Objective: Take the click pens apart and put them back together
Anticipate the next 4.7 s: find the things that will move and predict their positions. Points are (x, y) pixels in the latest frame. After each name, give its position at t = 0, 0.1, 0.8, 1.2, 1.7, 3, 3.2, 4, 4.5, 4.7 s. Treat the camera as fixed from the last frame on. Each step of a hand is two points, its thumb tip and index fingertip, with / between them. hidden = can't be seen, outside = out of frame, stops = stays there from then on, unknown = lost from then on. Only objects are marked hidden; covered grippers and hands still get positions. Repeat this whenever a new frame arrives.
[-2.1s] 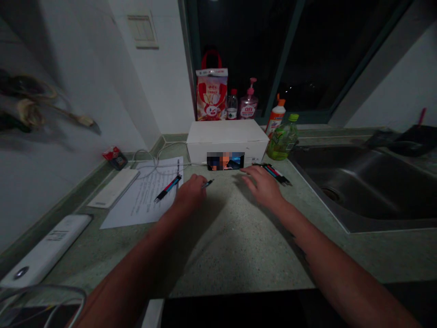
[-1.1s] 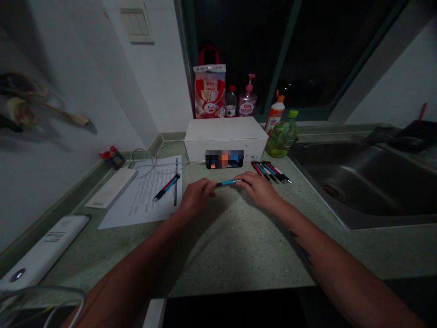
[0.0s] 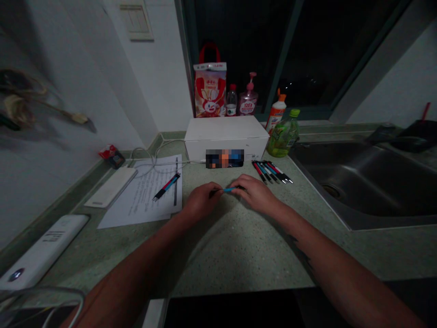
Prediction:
blue click pen barrel: (229, 190) (229, 190) (228, 191) (236, 184) (239, 176) (227, 187) (224, 187) stops
black pen grip section: (216, 191) (217, 191) (217, 191) (213, 192) (221, 199) (220, 200) (220, 200) (213, 189) (211, 192) (209, 192)
thin white ink refill: hidden hidden hidden (226, 188) (232, 200) (232, 200) (232, 200) (226, 189) stops
left hand: (221, 192)/(222, 194) (221, 193)/(223, 194) (221, 193)/(223, 194) (218, 191)/(221, 193) (221, 201)/(224, 200) (216, 193)/(220, 193) (215, 192)/(217, 192) (211, 191)/(215, 189) (213, 191)/(217, 192) (210, 192)/(213, 193)
right hand: (231, 190)/(229, 190) (231, 191)/(229, 190) (230, 192)/(225, 193) (237, 184)/(234, 185) (239, 179)/(235, 175) (235, 187)/(232, 186) (230, 188)/(228, 187) (238, 185)/(237, 186) (237, 186)/(235, 189) (241, 188)/(238, 191)

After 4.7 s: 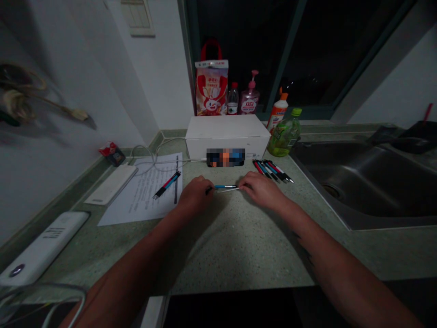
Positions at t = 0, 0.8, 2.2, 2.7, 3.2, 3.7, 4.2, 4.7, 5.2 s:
black pen grip section: (210, 190) (221, 190) (226, 188) (233, 193) (231, 200) (232, 188) stops
left hand: (210, 190)/(213, 192) (224, 194)/(223, 188) (220, 189)/(222, 190) (211, 189)/(212, 189) (210, 193)/(212, 194) (222, 190)/(221, 190) stops
right hand: (242, 187)/(239, 190) (230, 190)/(227, 191) (229, 189)/(225, 189) (231, 197)/(229, 194) (231, 203)/(229, 201) (231, 192)/(231, 190) (230, 191)/(230, 190) (229, 191)/(227, 189) (229, 188)/(228, 191)

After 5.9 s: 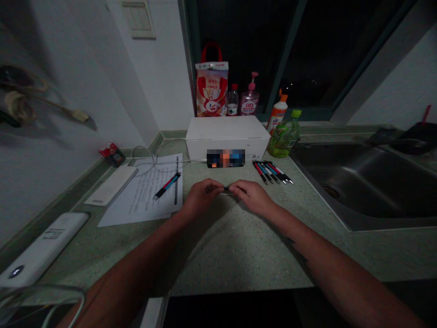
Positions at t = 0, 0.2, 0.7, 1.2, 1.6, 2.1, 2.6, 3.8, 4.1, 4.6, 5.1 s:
blue click pen barrel: hidden hidden (223, 188) (223, 187) (227, 189) (226, 190) (229, 185) (230, 186) (230, 187) (235, 184) (229, 185)
black pen grip section: (227, 189) (231, 189) (234, 205) stops
left hand: (221, 190)/(221, 191) (222, 191)/(222, 191) (222, 204)/(227, 205) (212, 190)/(215, 192) stops
right hand: (229, 190)/(228, 192) (229, 192)/(228, 190) (232, 188)/(232, 188) (233, 188)/(231, 187) (236, 189)/(233, 187) (234, 190)/(231, 188) (232, 188)/(230, 186) (234, 189)/(231, 187) (235, 187)/(232, 185) (241, 184)/(235, 182) (233, 187)/(230, 186)

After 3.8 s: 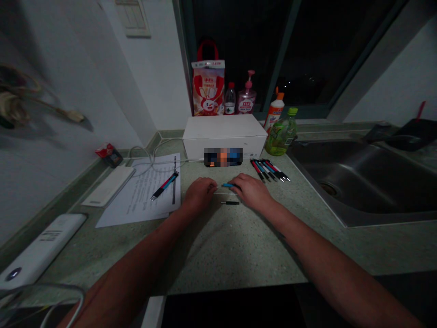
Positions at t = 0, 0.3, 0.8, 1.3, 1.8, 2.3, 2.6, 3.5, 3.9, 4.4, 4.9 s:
blue click pen barrel: (229, 185) (228, 185) (233, 182) (227, 184) (225, 185) (235, 174) (237, 179) hidden hidden hidden hidden
thin white ink refill: (225, 193) (225, 193) (225, 193) (225, 193) (225, 193) (225, 193) (230, 195) (206, 182) (215, 183) (227, 185) (230, 183)
left hand: (214, 189)/(216, 188) (214, 190)/(216, 188) (212, 190)/(216, 190) (212, 189)/(215, 190) (215, 186)/(217, 189) (217, 189)/(218, 187) (215, 194)/(218, 198) (194, 180)/(195, 185) (213, 189)/(216, 187) (197, 173)/(198, 169) (193, 167)/(193, 166)
right hand: (232, 188)/(229, 186) (233, 186)/(230, 184) (239, 182)/(233, 180) (231, 186)/(228, 184) (230, 187)/(226, 186) (234, 180)/(233, 176) (240, 182)/(240, 181) (223, 191)/(219, 181) (221, 192)/(219, 191) (229, 186)/(228, 186) (230, 186)/(229, 187)

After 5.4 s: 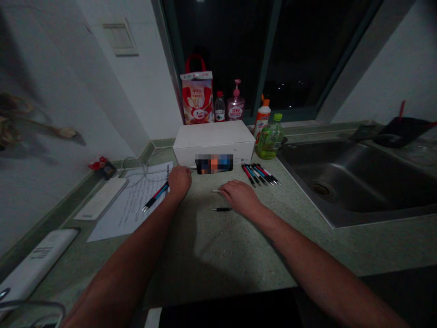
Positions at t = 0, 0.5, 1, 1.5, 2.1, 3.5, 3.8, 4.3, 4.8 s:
black pen grip section: (223, 210) (223, 210) (223, 210) (223, 210) (223, 210) (223, 210) (223, 210) (223, 210) (206, 187)
thin white ink refill: (218, 190) (218, 192) (213, 199) (211, 200) (210, 199) (211, 192) (210, 190) (213, 182) (219, 180)
small metal pen spring: hidden (200, 191) (206, 201) hidden hidden hidden hidden hidden hidden
left hand: (188, 172)/(188, 173) (196, 188)/(195, 193) (201, 201)/(203, 206) (203, 202)/(205, 205) (203, 201)/(205, 204) (198, 193)/(201, 196) (196, 191)/(200, 195) (207, 194)/(207, 183) (201, 191)/(205, 189)
right hand: (221, 192)/(221, 193) (222, 192)/(221, 193) (219, 198)/(218, 199) (218, 198)/(217, 200) (217, 197)/(216, 199) (228, 188)/(227, 188) (228, 187)/(227, 189) (225, 189)/(223, 187) (231, 187)/(220, 178)

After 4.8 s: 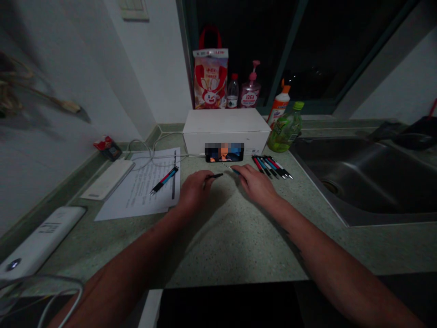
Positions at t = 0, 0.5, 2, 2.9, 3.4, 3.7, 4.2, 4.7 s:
blue click pen barrel: (236, 170) (230, 173) (228, 184) (230, 182) (230, 183) (229, 182) (230, 175) (236, 182)
black pen grip section: (216, 176) (210, 172) (218, 184) (221, 183) (222, 183) (222, 182) (219, 179) (231, 192)
left hand: (211, 179)/(214, 177) (204, 175)/(207, 173) (214, 187)/(217, 185) (216, 182)/(216, 183) (217, 183)/(215, 182) (217, 183)/(216, 181) (214, 182)/(213, 181) (230, 203)/(226, 202)
right hand: (242, 177)/(230, 168) (239, 179)/(227, 173) (231, 185)/(225, 184) (229, 185)/(227, 184) (229, 185)/(226, 185) (229, 185)/(226, 184) (234, 172)/(235, 172) (234, 170)/(232, 159)

